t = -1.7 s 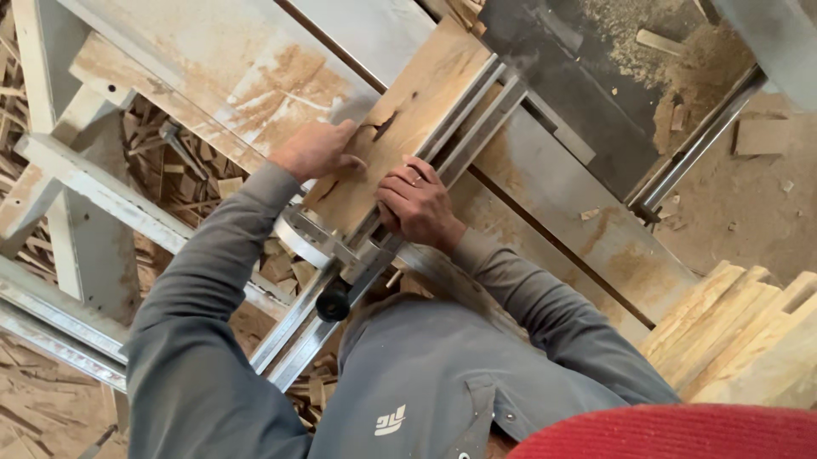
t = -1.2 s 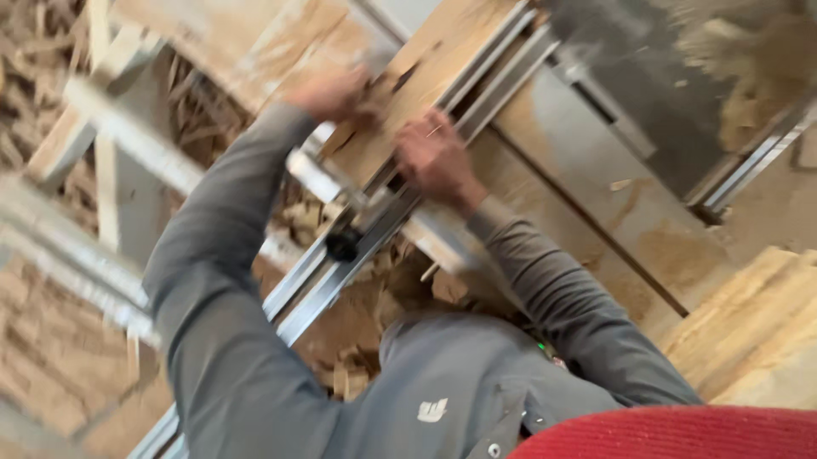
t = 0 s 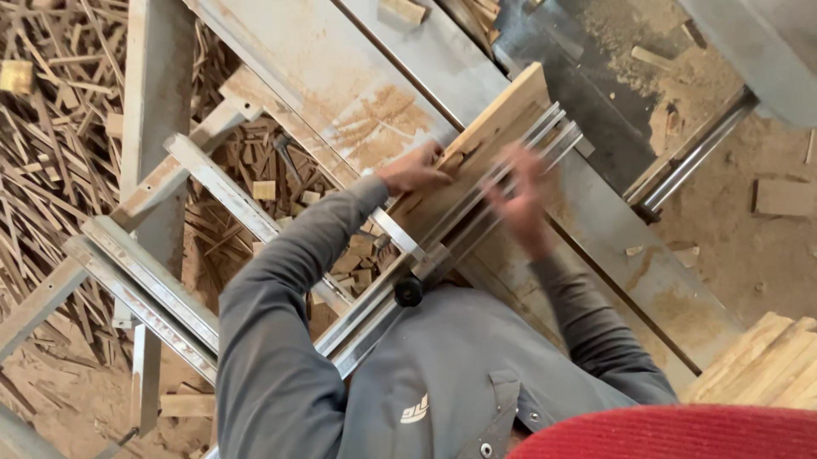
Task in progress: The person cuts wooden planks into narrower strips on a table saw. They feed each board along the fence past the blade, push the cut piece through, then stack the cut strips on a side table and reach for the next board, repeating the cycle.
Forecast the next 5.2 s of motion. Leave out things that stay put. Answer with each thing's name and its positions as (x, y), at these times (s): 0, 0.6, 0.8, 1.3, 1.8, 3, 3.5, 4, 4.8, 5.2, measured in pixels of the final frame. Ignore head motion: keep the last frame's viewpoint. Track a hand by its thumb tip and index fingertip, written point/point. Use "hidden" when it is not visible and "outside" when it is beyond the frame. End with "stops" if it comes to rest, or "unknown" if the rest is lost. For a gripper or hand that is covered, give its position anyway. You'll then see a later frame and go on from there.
wooden plank with dark knot: (470, 153) (493, 156) (494, 164) (505, 212) (681, 117) (570, 36) outside outside outside outside
plain pale wooden plank: hidden hidden hidden (512, 166) (423, 178) (418, 185) (442, 185) (461, 187) (467, 176) (467, 177)
left hand: (449, 180)/(443, 152) (454, 158)/(463, 150) (465, 143)/(465, 151) (472, 164)/(462, 167) (415, 158)/(403, 162) (410, 164)/(390, 173) (433, 163)/(416, 173) (454, 163)/(431, 175) (462, 152)/(438, 166) (461, 153)/(440, 167)
right hand: (488, 176)/(510, 147) (570, 137)/(593, 96) (570, 165)/(601, 113) (575, 219)/(575, 195) (734, 184)/(697, 153) (662, 60)/(615, 57) outside outside outside outside

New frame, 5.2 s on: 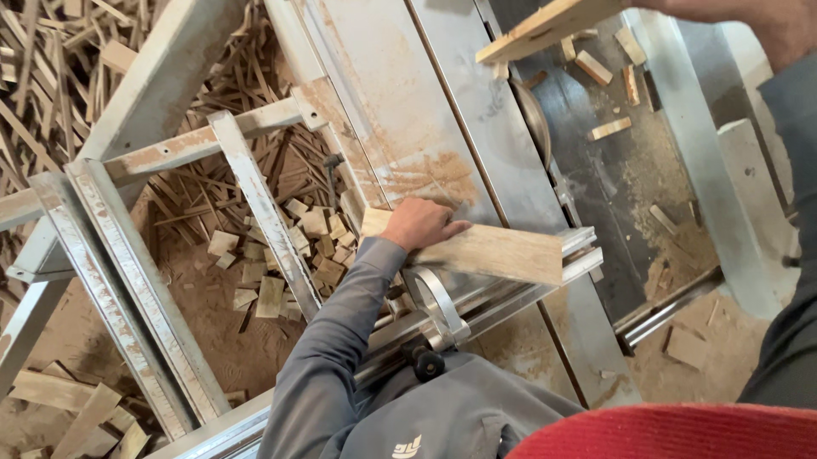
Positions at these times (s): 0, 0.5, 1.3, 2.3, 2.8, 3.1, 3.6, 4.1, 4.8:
wooden plank with dark knot: (555, 23) (618, 92) (720, 206) (707, 84) (656, 70) (685, 146) (756, 333) (675, 413) outside
plain pale wooden plank: (463, 247) (467, 253) (437, 247) (438, 250) (436, 250) (436, 253) (530, 217) (684, 364) outside
left hand: (468, 226)/(441, 229) (470, 232)/(441, 236) (440, 227)/(410, 231) (441, 229)/(409, 232) (437, 228)/(406, 232) (440, 237)/(408, 235) (500, 214)/(482, 203) (629, 359)/(623, 362) outside

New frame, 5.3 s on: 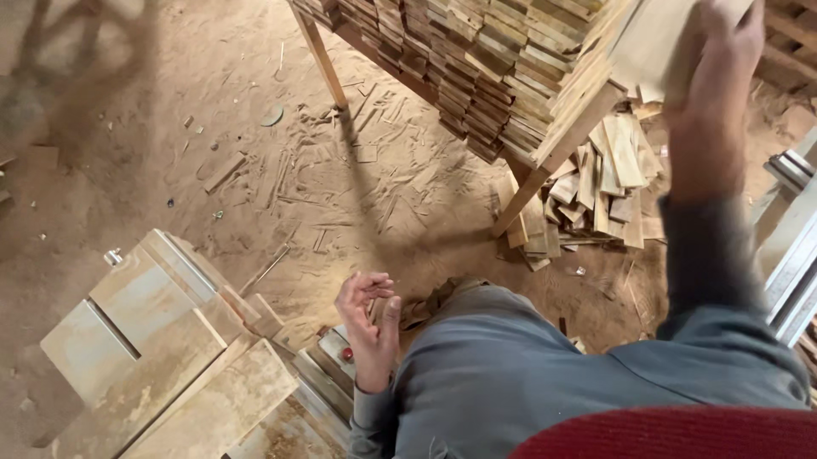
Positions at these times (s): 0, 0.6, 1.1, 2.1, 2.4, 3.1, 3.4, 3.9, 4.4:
pair of long wooden planks: (211, 414) (211, 414) (211, 414) (160, 442) outside (185, 422) (186, 445) outside outside
left hand: (396, 297)/(359, 271) (358, 323)/(330, 306) (386, 328)/(358, 312) (220, 407)/(226, 404) (202, 430)/(201, 431) (209, 411)/(212, 431) (210, 429)/outside outside outside
right hand: (694, 22)/outside outside (358, 163)/(351, 94) (273, 382)/(185, 394) (219, 429)/(171, 428) (285, 358)/(258, 358) (293, 376)/(252, 381) (300, 441)/outside outside

